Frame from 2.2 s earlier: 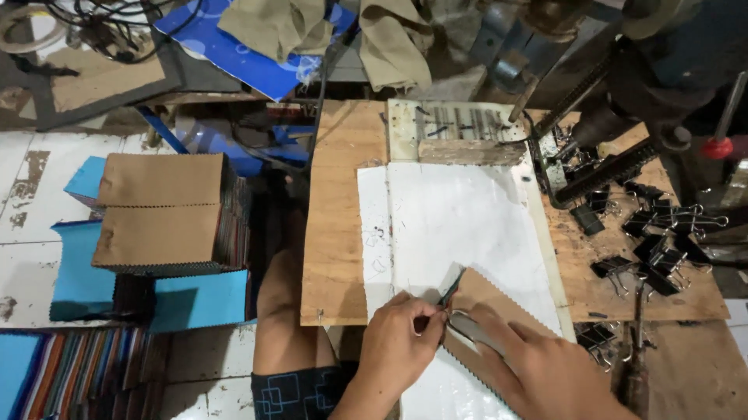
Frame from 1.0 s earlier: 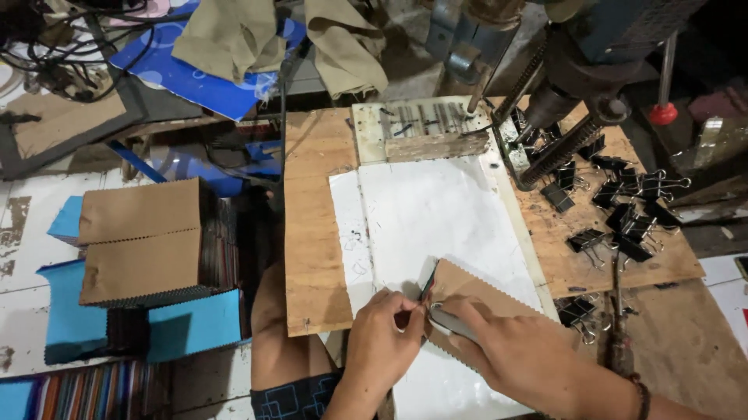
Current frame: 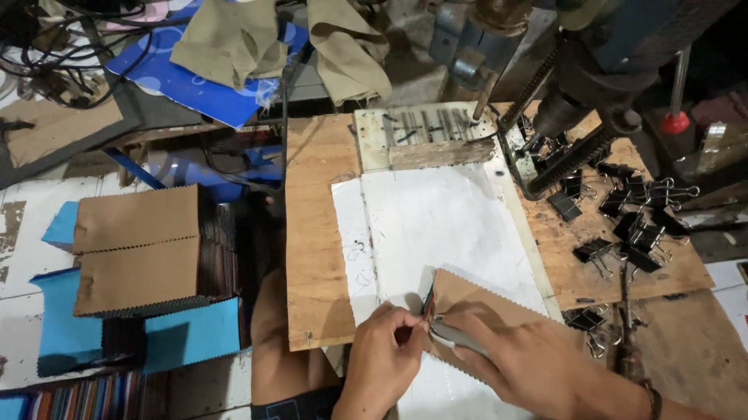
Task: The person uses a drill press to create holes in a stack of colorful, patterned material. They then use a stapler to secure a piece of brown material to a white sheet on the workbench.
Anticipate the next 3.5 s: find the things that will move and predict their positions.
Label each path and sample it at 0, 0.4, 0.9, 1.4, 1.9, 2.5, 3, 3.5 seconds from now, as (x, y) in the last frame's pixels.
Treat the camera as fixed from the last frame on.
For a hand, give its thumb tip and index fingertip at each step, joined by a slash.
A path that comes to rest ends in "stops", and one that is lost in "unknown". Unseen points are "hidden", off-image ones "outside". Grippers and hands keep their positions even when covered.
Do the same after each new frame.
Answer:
grey metal stapler: (464, 341) (464, 346) (469, 347) (468, 350) (585, 315) (664, 334) (677, 333) (677, 333)
brown-topped fabric swatch stack: (500, 330) (501, 328) (510, 333) (513, 324) (542, 364) (496, 300) (490, 295) (487, 295)
left hand: (423, 326)/(426, 336) (420, 327)/(418, 335) (508, 344)/(484, 334) (507, 344)/(482, 328) (464, 327)/(470, 304) (428, 283)/(444, 251) (468, 385)/(467, 350) (462, 382)/(463, 350)
right hand: (461, 355)/(447, 320) (467, 363)/(450, 321) (476, 360)/(465, 338) (484, 366)/(470, 336) (623, 328)/(610, 291) (660, 334)/(660, 301) (531, 379)/(521, 342) (537, 365)/(532, 326)

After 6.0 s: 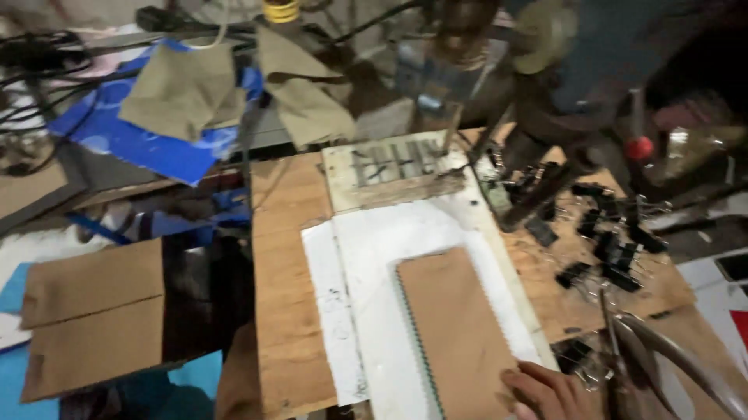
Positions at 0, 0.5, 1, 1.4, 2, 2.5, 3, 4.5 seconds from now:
blue-topped fabric swatch stack: hidden outside outside (487, 355) (468, 332) stops
right hand: (519, 400)/(507, 372) (522, 393)/(509, 359) outside/(491, 395) (514, 366)/(490, 326) (497, 348)/(481, 331) (499, 346)/(511, 320) (512, 356)/(511, 334) (526, 373)/(521, 354)

